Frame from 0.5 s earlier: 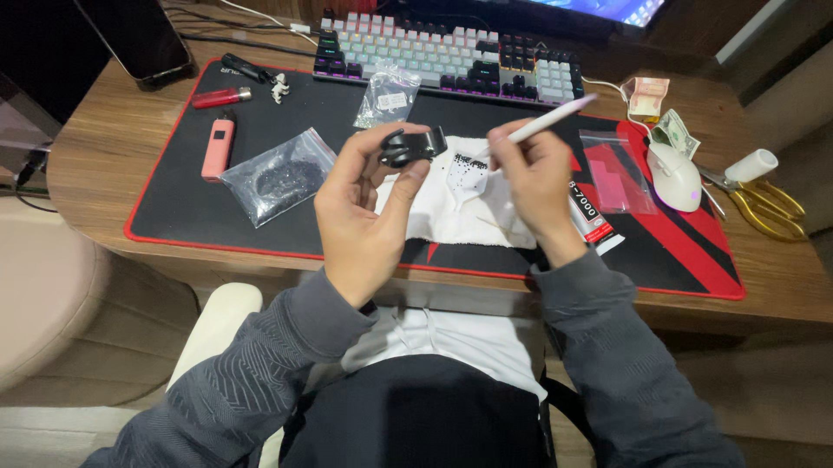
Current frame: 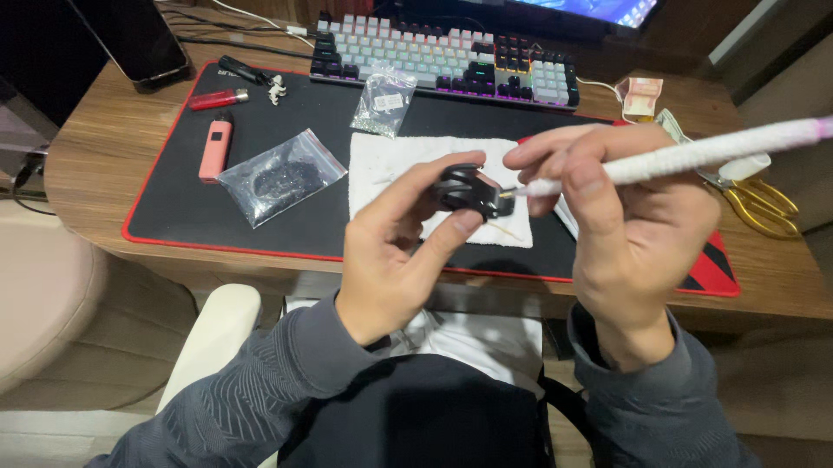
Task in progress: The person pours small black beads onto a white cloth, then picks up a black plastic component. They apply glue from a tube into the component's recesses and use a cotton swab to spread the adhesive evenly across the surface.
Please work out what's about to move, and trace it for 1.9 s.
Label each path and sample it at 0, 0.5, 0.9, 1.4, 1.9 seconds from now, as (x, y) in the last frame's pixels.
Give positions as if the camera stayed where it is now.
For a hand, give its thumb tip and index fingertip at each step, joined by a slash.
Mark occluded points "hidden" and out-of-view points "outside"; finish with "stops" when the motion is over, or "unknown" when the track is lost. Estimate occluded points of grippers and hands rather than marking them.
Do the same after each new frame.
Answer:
black plastic hair claw clip: (471, 194) (480, 215) stops
white rhinestone picker pen: (670, 159) (673, 205) stops
left hand: (472, 214)/(474, 163) (470, 232)/(482, 155) stops
right hand: (580, 156)/(568, 175) (583, 193)/(578, 212) (577, 197)/(574, 213) stops

